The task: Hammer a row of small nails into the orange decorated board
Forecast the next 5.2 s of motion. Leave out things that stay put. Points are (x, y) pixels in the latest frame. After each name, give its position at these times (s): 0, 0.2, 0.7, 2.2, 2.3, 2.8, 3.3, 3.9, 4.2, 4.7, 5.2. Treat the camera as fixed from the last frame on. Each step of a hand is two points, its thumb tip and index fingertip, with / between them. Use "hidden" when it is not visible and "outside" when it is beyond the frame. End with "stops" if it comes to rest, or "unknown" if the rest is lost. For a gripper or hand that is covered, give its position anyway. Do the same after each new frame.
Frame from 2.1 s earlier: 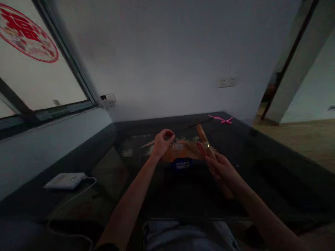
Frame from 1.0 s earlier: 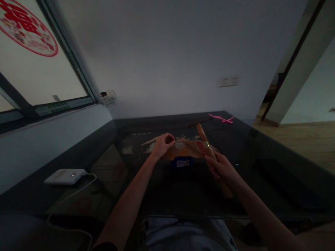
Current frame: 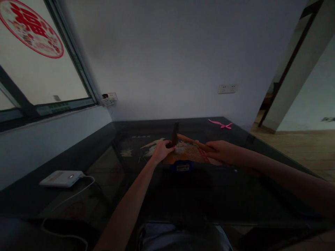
wooden-handled hammer: (203, 146) (205, 142) (206, 145) (217, 157) stops
small metal nail: hidden hidden hidden hidden hidden (144, 153) (143, 147) (144, 147) (145, 146) (171, 138) (177, 146)
left hand: (175, 147)/(175, 146) (175, 147)/(176, 147) (175, 147)/(175, 147) (143, 158)/(145, 158) (144, 158)/(145, 158) (144, 155)/(145, 155) (144, 148)/(143, 146) (145, 149)/(144, 145) (145, 147)/(145, 147) (171, 137)/(169, 136) (178, 144)/(177, 144)
right hand: (203, 155)/(209, 156) (202, 152)/(211, 153) (205, 154)/(210, 155) (212, 165)/(215, 168) (211, 165)/(215, 167) (212, 164)/(215, 167) (211, 164)/(214, 167) stops

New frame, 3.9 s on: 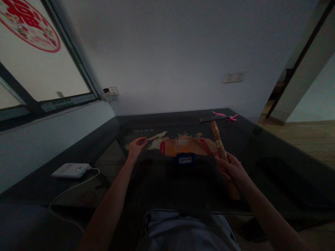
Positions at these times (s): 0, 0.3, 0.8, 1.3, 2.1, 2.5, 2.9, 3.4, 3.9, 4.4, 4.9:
wooden-handled hammer: (221, 150) (221, 150) (220, 151) (220, 151) (215, 139) (212, 133) (209, 135) (209, 140) (213, 136) (225, 147) (226, 148)
small metal nail: (147, 140) (147, 139) (173, 130) (179, 139) stops
left hand: (148, 142)/(146, 139) (148, 140)/(147, 140) (172, 130)/(171, 130) (180, 137)/(179, 137) (179, 139)/(179, 138) (179, 140)/(179, 139) (179, 140)/(179, 139) (179, 141)/(178, 139) (179, 141)/(179, 140) (159, 134)/(160, 129) (148, 148)/(146, 149)
right hand: (214, 158)/(217, 159) (214, 157)/(218, 159) (213, 158)/(216, 159) (213, 158)/(216, 159) (209, 148)/(212, 149) (209, 143)/(216, 144) (207, 142)/(212, 144) (209, 146)/(213, 148) (210, 146)/(216, 147) (219, 156)/(221, 157) (219, 156)/(223, 158)

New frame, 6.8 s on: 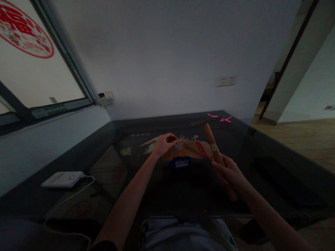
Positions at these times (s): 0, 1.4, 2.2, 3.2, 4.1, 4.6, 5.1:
wooden-handled hammer: (217, 153) (207, 136) (207, 140) (211, 146) (211, 149) (216, 145) (202, 140)
left hand: (177, 141)/(177, 140) (177, 143)/(177, 143) (177, 144)/(177, 144) (177, 144)/(178, 143) (177, 145)/(176, 135) (169, 145)/(169, 142) (171, 144)/(172, 143)
right hand: (210, 162)/(213, 163) (206, 148)/(213, 147) (207, 150)/(213, 151) (206, 155)/(209, 155) (207, 158)/(209, 159) (210, 153)/(212, 154) (201, 148)/(205, 148)

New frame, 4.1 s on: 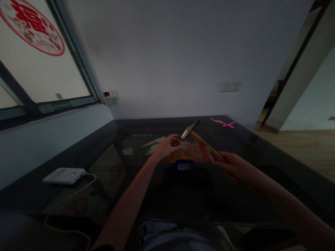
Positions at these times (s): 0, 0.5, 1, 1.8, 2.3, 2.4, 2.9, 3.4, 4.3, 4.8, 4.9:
wooden-handled hammer: (216, 154) (220, 150) (207, 144) (205, 143) (202, 146) (201, 148) (206, 145) (224, 155) stops
left hand: (181, 148)/(180, 138) (173, 147)/(173, 144) (174, 146)/(175, 145) (174, 147)/(173, 147) (174, 147)/(174, 146) (174, 147)/(174, 146) (174, 147)/(174, 146) (169, 145)/(169, 139) (146, 157)/(146, 155) stops
right hand: (211, 163)/(212, 163) (215, 158)/(216, 159) (206, 152)/(210, 153) (203, 151)/(208, 153) (203, 154)/(207, 155) (203, 154)/(206, 156) (204, 154)/(208, 155) (219, 163)/(220, 164) (218, 165)/(219, 167) (220, 163)/(222, 164) (220, 163)/(221, 164)

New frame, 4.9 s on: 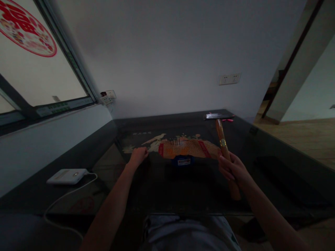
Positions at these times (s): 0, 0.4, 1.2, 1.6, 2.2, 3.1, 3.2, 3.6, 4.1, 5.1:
wooden-handled hammer: (224, 149) (224, 149) (224, 149) (224, 150) (221, 151) (217, 146) (214, 141) (215, 141) (215, 138) (226, 147)
small metal nail: hidden hidden (149, 142) (149, 139) (183, 137) (183, 141) stops
right hand: (219, 156)/(220, 157) (218, 156)/(221, 158) (219, 156)/(222, 158) (218, 156)/(220, 158) (215, 157)/(218, 160) (210, 154)/(212, 153) (211, 151)/(214, 151) (217, 150)/(221, 151) (215, 150)/(221, 149) (222, 157)/(222, 157)

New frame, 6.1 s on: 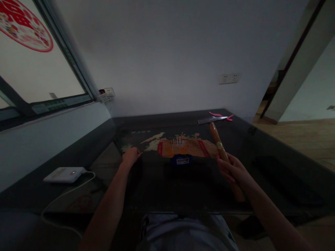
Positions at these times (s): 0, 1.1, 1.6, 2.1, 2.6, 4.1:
wooden-handled hammer: (222, 151) (222, 151) (221, 152) (220, 152) (221, 144) (218, 139)
small metal nail: (140, 153) (154, 132) (184, 135) (185, 139) stops
left hand: (140, 155)/(140, 155) (155, 133)/(154, 132) (183, 136)/(183, 136) (183, 139)/(184, 139) (184, 140)/(184, 140) (184, 142)/(184, 141)
right hand: (217, 159)/(218, 160) (217, 158)/(218, 160) (216, 159)/(216, 160) (214, 160)/(215, 160) (215, 154)/(218, 154) (220, 151)/(224, 150)

